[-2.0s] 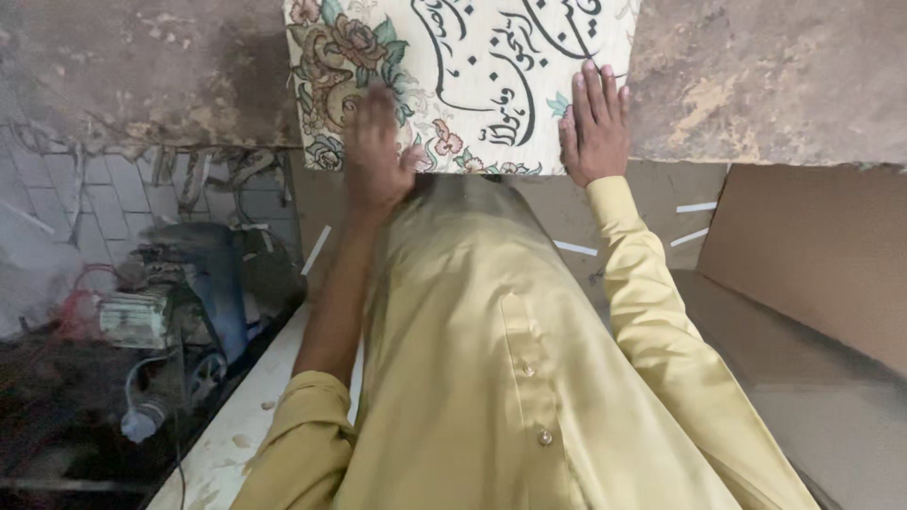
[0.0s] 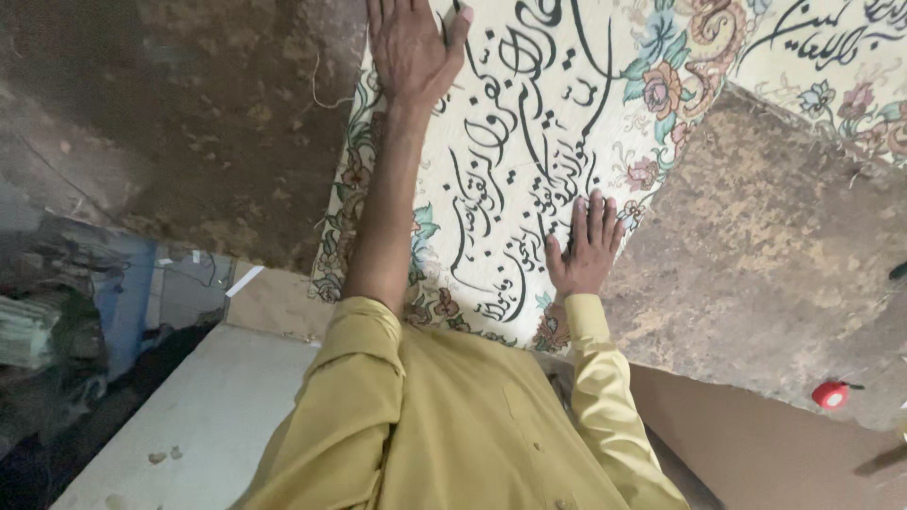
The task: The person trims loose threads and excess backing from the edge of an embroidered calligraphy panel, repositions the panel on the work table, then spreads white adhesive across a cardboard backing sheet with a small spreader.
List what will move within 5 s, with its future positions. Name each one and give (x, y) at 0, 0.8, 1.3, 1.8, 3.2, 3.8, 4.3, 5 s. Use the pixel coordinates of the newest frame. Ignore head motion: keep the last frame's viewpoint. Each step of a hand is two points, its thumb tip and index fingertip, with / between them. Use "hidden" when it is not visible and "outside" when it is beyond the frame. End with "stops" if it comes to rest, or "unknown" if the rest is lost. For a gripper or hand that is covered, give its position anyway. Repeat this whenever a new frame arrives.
left hand: (466, 8)/outside outside unknown
right hand: (551, 234)/(582, 198) (550, 240)/(581, 205) (550, 242)/(582, 207) (545, 241)/(577, 207) (528, 17)/outside outside outside (632, 6)/outside

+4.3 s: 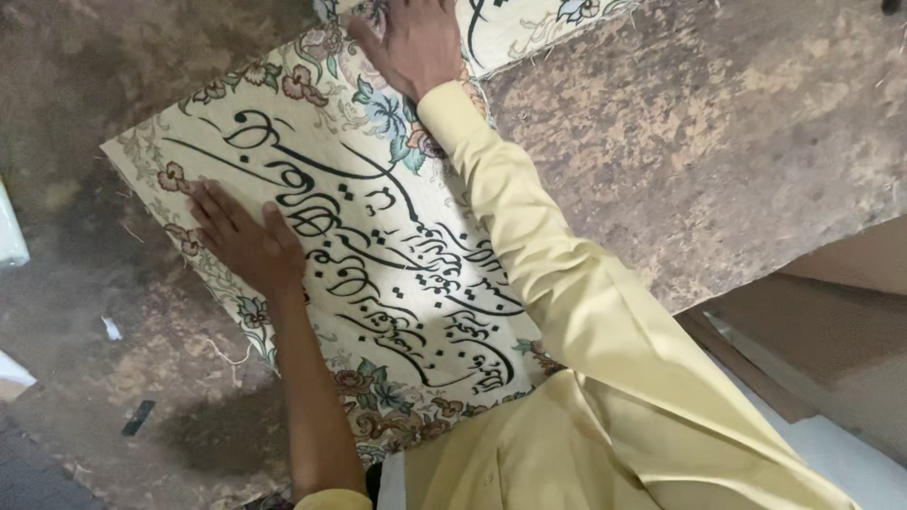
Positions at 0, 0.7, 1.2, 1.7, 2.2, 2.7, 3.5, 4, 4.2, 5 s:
embroidered calligraphy panel: (347, 227) (347, 227) (347, 227) (347, 227) (361, 230) (358, 166) outside outside outside outside
left hand: (265, 200)/(209, 182) (266, 201)/(207, 183) (262, 201)/(202, 182) (237, 259)/(169, 255) (468, 391)/(459, 383) (383, 404)/(333, 398) outside outside (367, 63)/outside (393, 102)/(325, 20)
right hand: (350, 20)/outside (365, 82)/(388, 6) (359, 152)/(352, 62) (520, 72)/(524, 61) (459, 120)/(445, 70) (627, 84)/outside outside outside outside outside

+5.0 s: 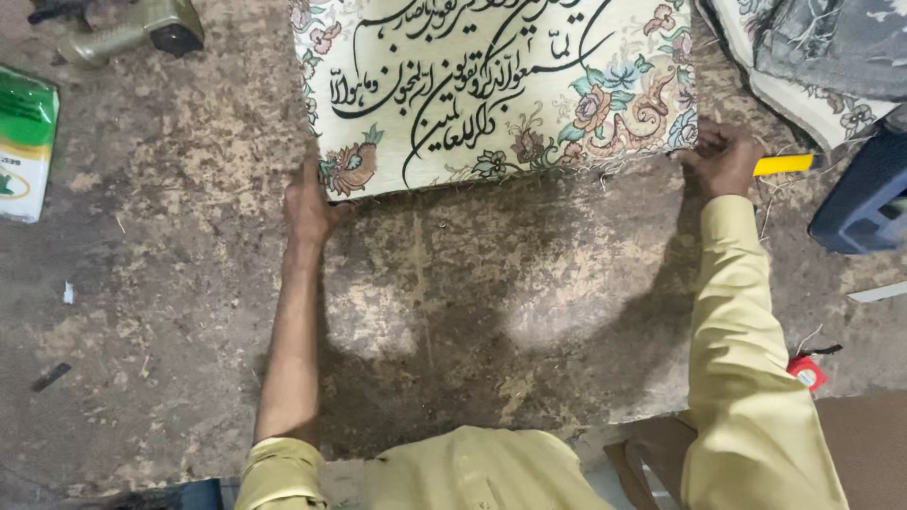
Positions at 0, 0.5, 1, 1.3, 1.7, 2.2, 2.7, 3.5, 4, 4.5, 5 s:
embroidered calligraphy panel: (489, 57) (486, 49) (489, 83) stops
left hand: (354, 192)/(313, 127) (350, 189)/(310, 125) (366, 353)/(347, 334) (375, 423)/(369, 407) outside/(351, 497) outside outside outside (11, 380)/(30, 378) (95, 203)/(77, 207) (40, 206)/(61, 216)
right hand: (676, 147)/(701, 120) (668, 145)/(698, 118) (593, 284)/(596, 301) (516, 353)/(526, 355) (516, 346)/(526, 348) (501, 396)/(519, 368) (575, 484)/(587, 457) (96, 458)/(82, 437) (52, 361)/(36, 349) (26, 403)/(23, 395) (22, 404)/(30, 395)

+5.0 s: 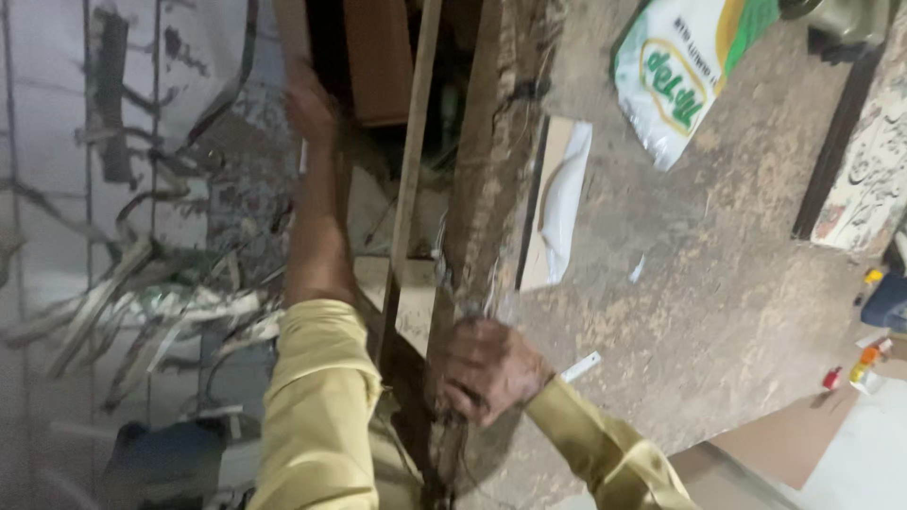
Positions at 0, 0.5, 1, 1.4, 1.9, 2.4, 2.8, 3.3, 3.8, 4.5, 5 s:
brown cardboard backing sheet: (295, 35) outside outside (696, 370) (706, 347) (704, 354) stops
small flat glue spreader: (556, 203) (556, 203) (556, 203) (556, 203) (556, 203) (560, 200) (592, 199) (720, 333) (664, 405) (655, 372) (765, 353)
left hand: (322, 24)/(305, 46) outside outside (541, 430)/(518, 419) (485, 326)/(482, 316) (480, 234)/(470, 236) (521, 208)/(504, 200) (658, 344)/(671, 329) (610, 431)/(619, 409) (593, 386)/(609, 362) (725, 345)/(731, 336)
right hand: (448, 382)/(440, 367) (439, 435)/(381, 344) (735, 474)/(715, 421) (699, 381)/(716, 354) (690, 380)/(718, 351) (689, 387)/(721, 360) (685, 389)/(714, 360) (669, 382)/(694, 354) (660, 376)/(687, 351) (689, 396)/(715, 390) (701, 409)/(700, 399)

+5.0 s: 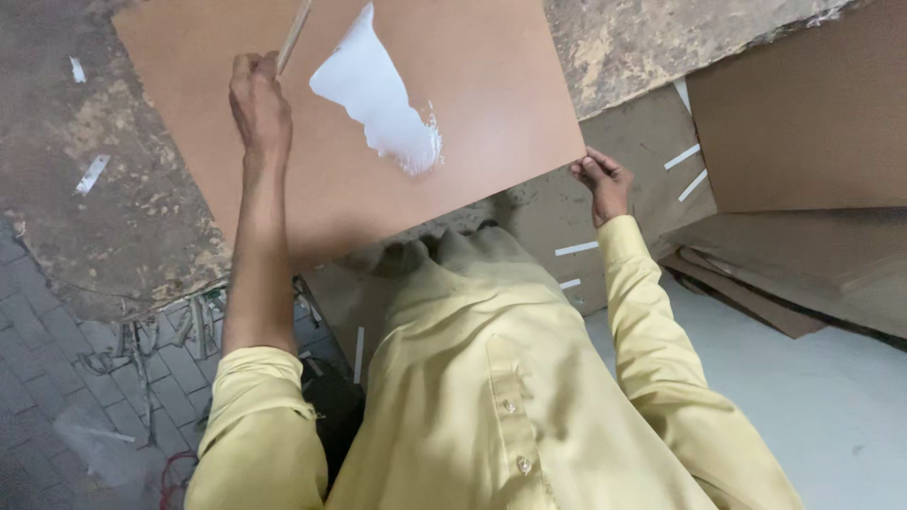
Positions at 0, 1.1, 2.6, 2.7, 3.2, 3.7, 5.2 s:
brown cardboard backing sheet: (354, 92) (366, 90) (385, 88) (384, 94) (338, 121) (332, 127) (349, 159)
small flat glue spreader: (293, 35) (466, 53) (448, 61) (430, 55) hidden hidden (359, 206)
left hand: (275, 64)/(281, 49) (419, 115)/(421, 104) (384, 85)/(391, 78) (388, 90)/(396, 67) (381, 99)/(391, 97) unknown
right hand: (584, 155)/(582, 143) (598, 192)/(577, 155) (596, 212)/(581, 160) (583, 219)/(579, 161) (528, 235)/(521, 186) (511, 228)/(511, 188) (487, 213)/(482, 215)

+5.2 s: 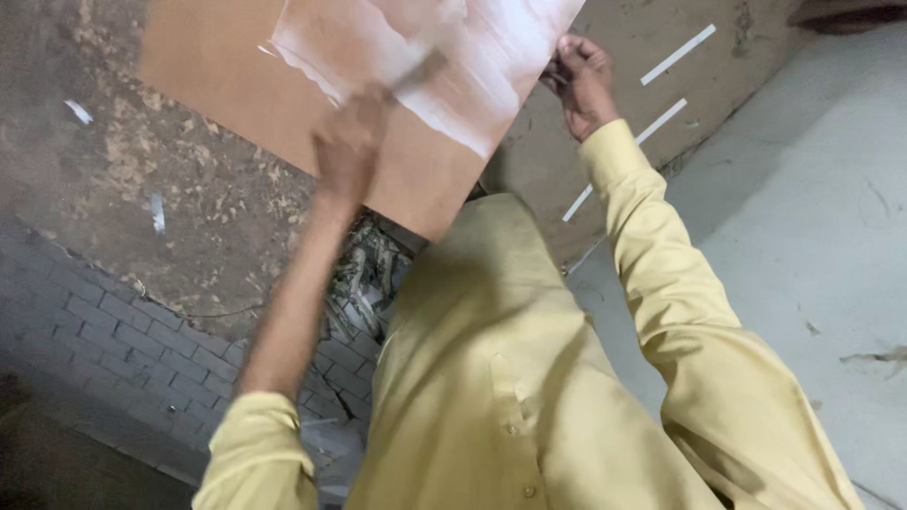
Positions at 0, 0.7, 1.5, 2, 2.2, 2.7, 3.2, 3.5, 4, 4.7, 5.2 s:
brown cardboard backing sheet: (368, 50) (368, 78) (382, 134) (375, 136) (380, 137) (391, 137) (382, 36) (371, 9) (288, 8) (320, 26) (314, 21)
small flat glue spreader: (408, 76) (443, 165) (473, 243) (494, 162) (470, 194) (444, 247) (187, 77) (163, 137) (335, 228) outside (487, 2)
left hand: (383, 119)/(381, 106) (343, 79)/(348, 61) (446, 239)/(450, 226) (456, 185)/(465, 166) (428, 205)/(424, 191) (399, 256)/(407, 249) (205, 103)/(198, 76) (211, 167)/(191, 134) (363, 237)/(349, 220) (422, 55)/(427, 12) (451, 58)/(461, 19)
right hand: (559, 32)/(553, 40) (585, 103)/(517, 122) (589, 116)/(507, 134) (600, 116)/(512, 136) (588, 128)/(501, 144) (548, 163)/(497, 161) (506, 167)/(523, 106) (534, 192)/(549, 127) outside outside outside

